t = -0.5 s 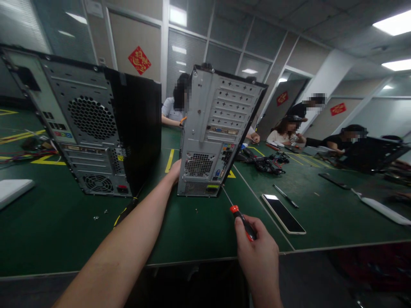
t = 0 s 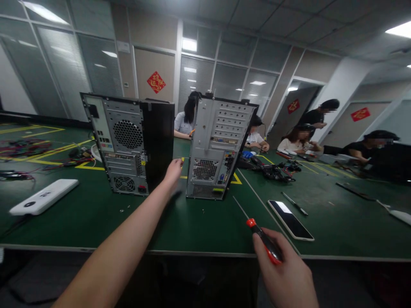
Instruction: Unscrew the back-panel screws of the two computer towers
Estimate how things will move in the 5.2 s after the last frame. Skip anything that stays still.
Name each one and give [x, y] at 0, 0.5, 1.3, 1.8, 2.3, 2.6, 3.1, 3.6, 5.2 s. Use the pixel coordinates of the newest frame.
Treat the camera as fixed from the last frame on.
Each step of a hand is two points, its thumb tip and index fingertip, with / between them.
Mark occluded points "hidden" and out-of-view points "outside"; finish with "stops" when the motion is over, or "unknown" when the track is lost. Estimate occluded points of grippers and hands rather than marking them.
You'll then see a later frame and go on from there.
red and black screwdriver: [256, 230] [257, 246] [243, 254] [240, 256] [240, 258] [233, 255] [244, 241] [236, 232] [228, 227]
small metal screw: hidden hidden [203, 212] [201, 215] [201, 221] [201, 214] hidden hidden hidden
left hand: [180, 160]/[182, 162] [202, 214]/[205, 210] [197, 211]/[195, 211] [197, 212]/[195, 213] [201, 216]/[196, 217] [198, 208]/[197, 211] [186, 181]/[187, 187] [186, 164]/[190, 168] unknown
right hand: [255, 236]/[256, 234] [259, 256]/[255, 246] [247, 266]/[241, 251] [245, 273]/[238, 253] [245, 273]/[239, 253] [236, 267]/[229, 251] [244, 251]/[242, 244] [235, 235]/[236, 233] [227, 230]/[229, 230]

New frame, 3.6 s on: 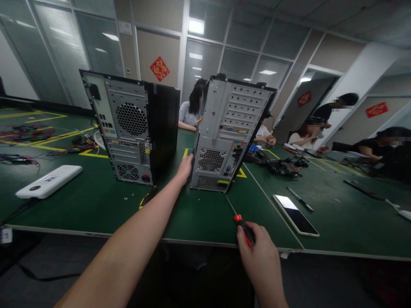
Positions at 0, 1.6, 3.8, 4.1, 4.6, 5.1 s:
red and black screwdriver: [241, 224] [234, 219] [231, 216] stops
right hand: [241, 227]/[241, 225] [233, 222]/[234, 221] [233, 228]/[232, 224] [231, 226]/[232, 222] [233, 225]/[233, 219] [234, 223]/[233, 220]

